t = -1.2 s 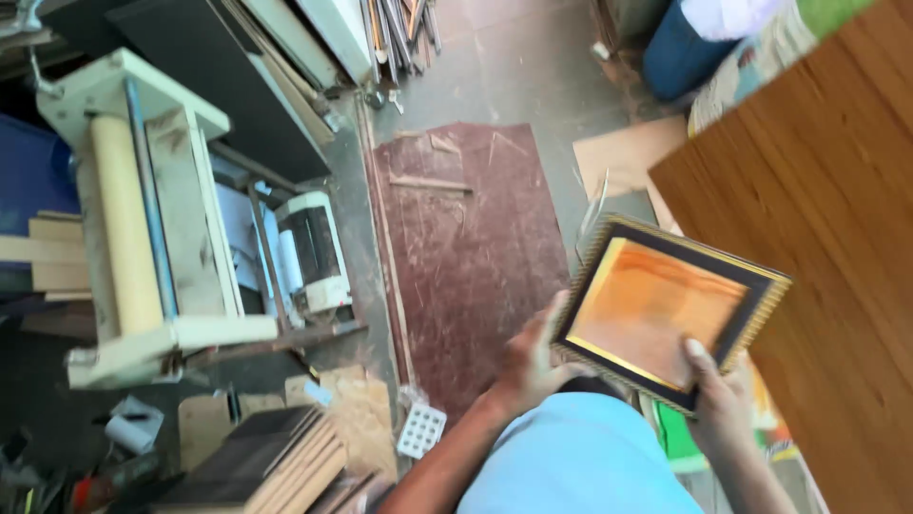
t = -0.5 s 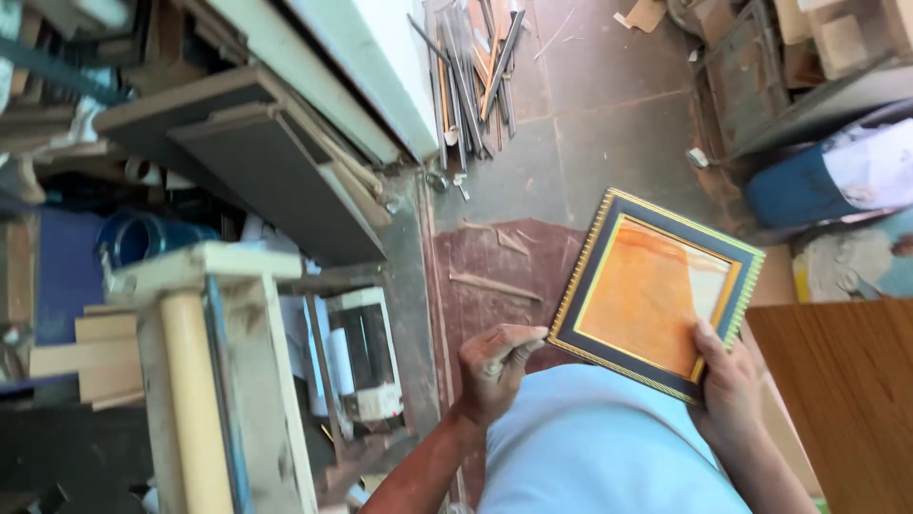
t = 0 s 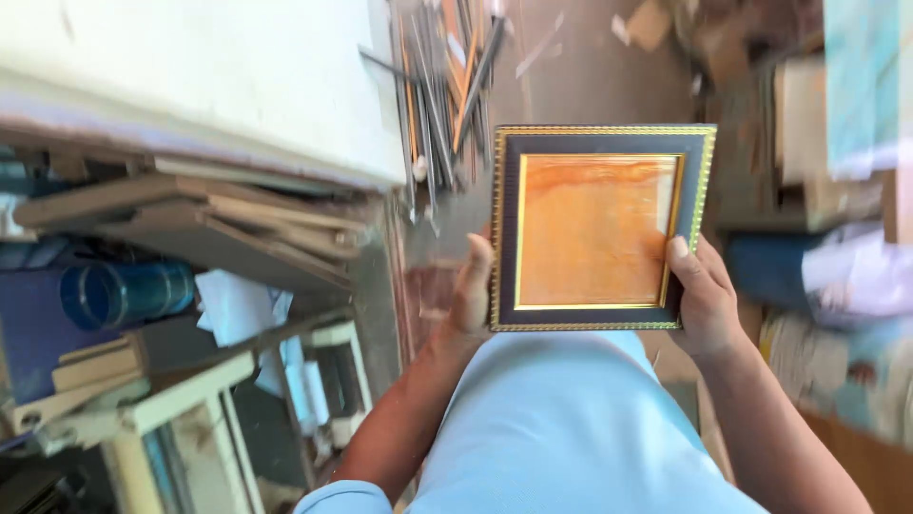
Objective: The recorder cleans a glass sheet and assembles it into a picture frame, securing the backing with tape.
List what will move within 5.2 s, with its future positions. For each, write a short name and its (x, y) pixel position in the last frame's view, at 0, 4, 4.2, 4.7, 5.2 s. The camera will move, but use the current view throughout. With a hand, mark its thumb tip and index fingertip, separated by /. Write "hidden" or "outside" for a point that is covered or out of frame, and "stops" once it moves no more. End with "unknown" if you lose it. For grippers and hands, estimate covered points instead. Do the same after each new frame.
black and gold picture frame: (599, 228) hidden hidden hidden outside
left hand: (486, 242)/(531, 216) outside outside outside outside

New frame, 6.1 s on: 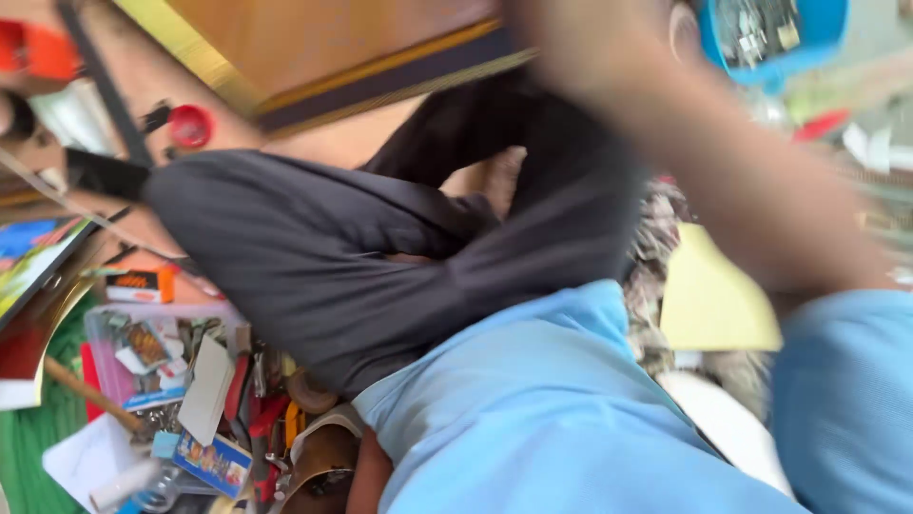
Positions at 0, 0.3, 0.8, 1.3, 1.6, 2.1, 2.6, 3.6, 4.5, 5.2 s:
black and gold picture frame: (354, 74) (345, 167) (335, 231) (340, 257) (329, 265) (310, 280) (434, 341) (449, 302) (402, 245) (410, 223)
maroon checked cloth: (653, 250) (653, 250) (653, 250) (606, 259) (349, 199) (472, 137) (441, 258) (379, 244) hidden (498, 252)
left hand: (222, 362)/(222, 339) (143, 310)/(150, 269) (239, 259)/(262, 217) (273, 295)/(255, 263) (320, 335)/(307, 316) (245, 333)/(242, 314) (397, 309)/(390, 282) (389, 272)/(385, 257) (309, 238)/(325, 221) (304, 245)/(329, 202)

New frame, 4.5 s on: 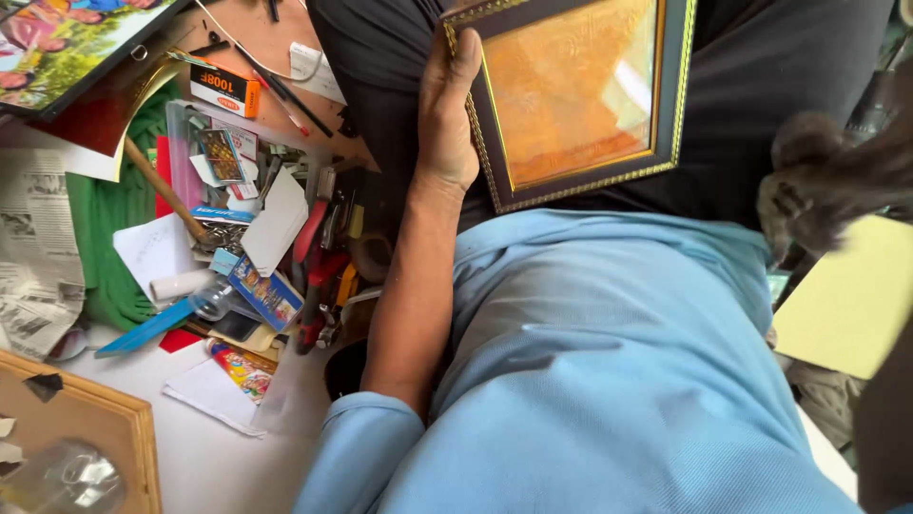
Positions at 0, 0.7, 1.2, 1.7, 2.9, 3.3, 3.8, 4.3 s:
black and gold picture frame: (573, 89) (580, 67) (611, 100) (607, 119) (604, 97) (610, 93) (637, 80) (730, 90)
maroon checked cloth: hidden (672, 137) (902, 48) (738, 124) (758, 178) (769, 202) (741, 231) (905, 187)
left hand: (469, 39)/(488, 25) (445, 55)/(484, 10) (500, 54)/(526, 29) (543, 51)/(556, 48) (512, 26)/(525, 45) (506, 19)/(527, 37) (503, 9)/(536, 13) (541, 127)/(564, 99)

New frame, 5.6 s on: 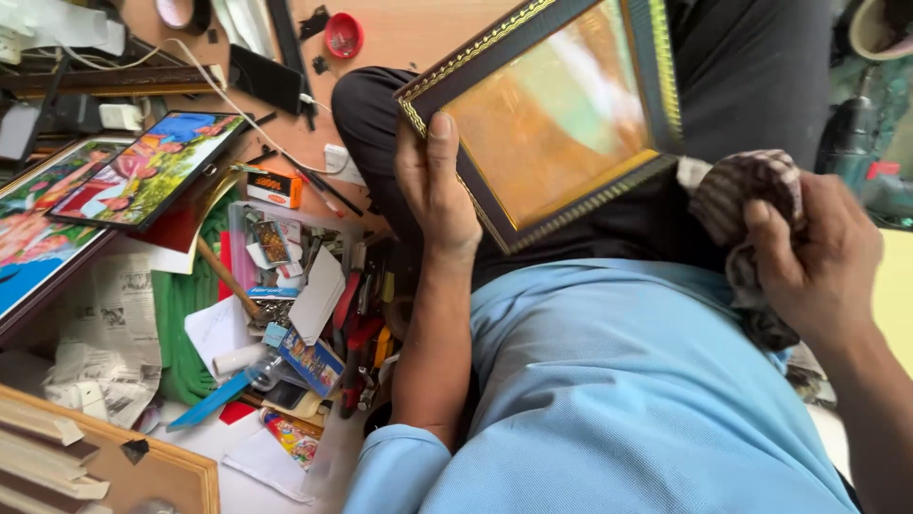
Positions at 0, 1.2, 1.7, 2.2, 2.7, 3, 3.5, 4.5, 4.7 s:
black and gold picture frame: (542, 117) outside outside (540, 19) (551, 24) (546, 24) (496, 51) stops
maroon checked cloth: (745, 221) (824, 340) stops
left hand: (437, 120)/(453, 94) outside outside outside/(439, 18) (426, 17)/(458, 39) outside (477, 6)/outside (494, 14)/outside (495, 12)/(508, 11)
right hand: (738, 213)/(759, 199) (860, 193)/(880, 148) outside outside outside outside outside outside outside

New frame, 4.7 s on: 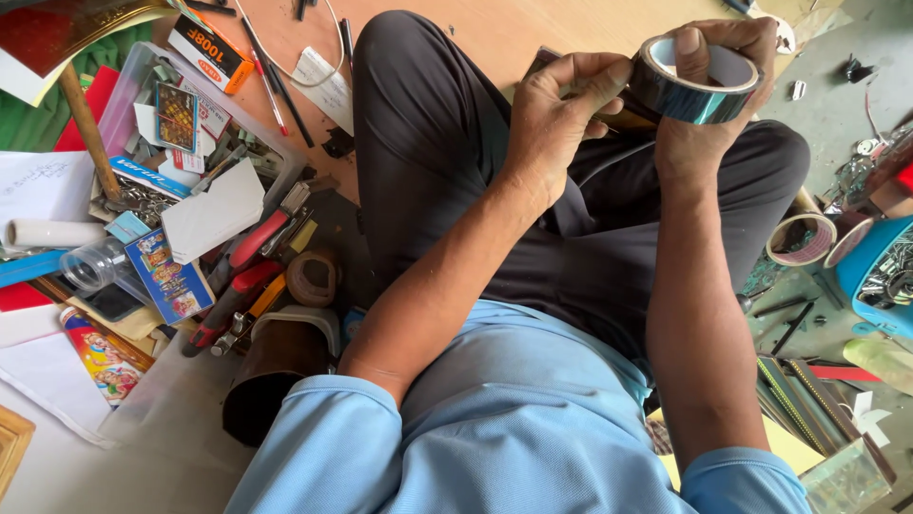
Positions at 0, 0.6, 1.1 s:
roll of black tape: (693, 79) (653, 66) (669, 84)
left hand: (625, 74)/(625, 74) (504, 29)/(507, 33) (524, 44)/(530, 53)
right hand: (685, 33)/(699, 49) (661, 55)/(690, 66) (640, 99)/(701, 48)

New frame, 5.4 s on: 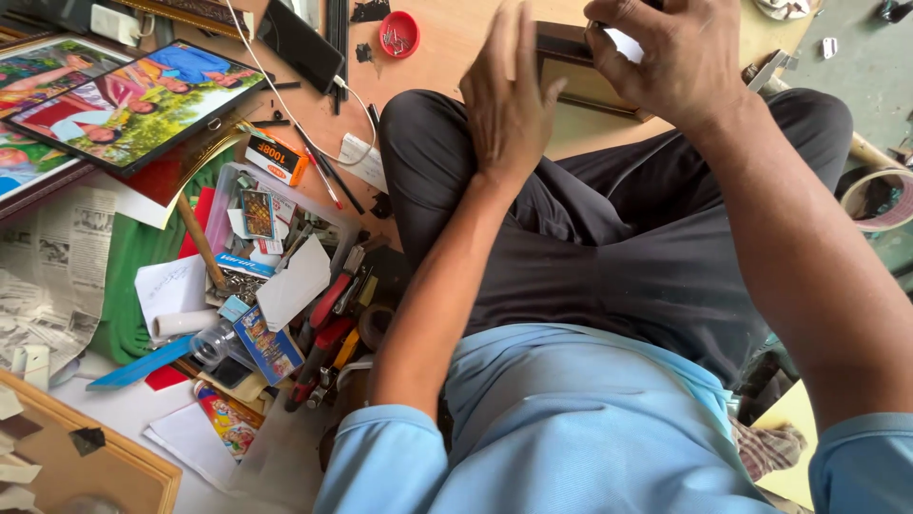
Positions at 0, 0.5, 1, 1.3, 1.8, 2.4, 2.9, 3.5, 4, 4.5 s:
black and gold picture frame: (585, 69) (618, 81) (626, 87) (634, 86) (636, 84) (618, 77) (610, 75) (611, 76) (607, 70) (587, 102)
roll of black tape: (628, 31) (666, 44) (751, 86) (753, 87) (752, 93) (746, 96) (744, 99) (729, 89) (713, 91) hidden
left hand: (565, 81)/(524, 11) (585, 97)/(568, 21) (584, 105)/(579, 31) (583, 110)/(588, 39) (582, 113)/(600, 46) (677, 114)/(720, 78) (667, 116)/(697, 61) (538, 56)/(493, 22) (552, 41)/(553, 54) (543, 51)/(541, 52)
right hand: (604, 30)/(600, 18) (658, 47)/(650, 31) (724, 91)/(729, 80) (724, 93)/(731, 83) (726, 99)/(728, 94) (716, 107)/(734, 91) (707, 106)/(713, 92) (716, 100)/(700, 91) (689, 93)/(679, 78) (681, 106)/(683, 84)

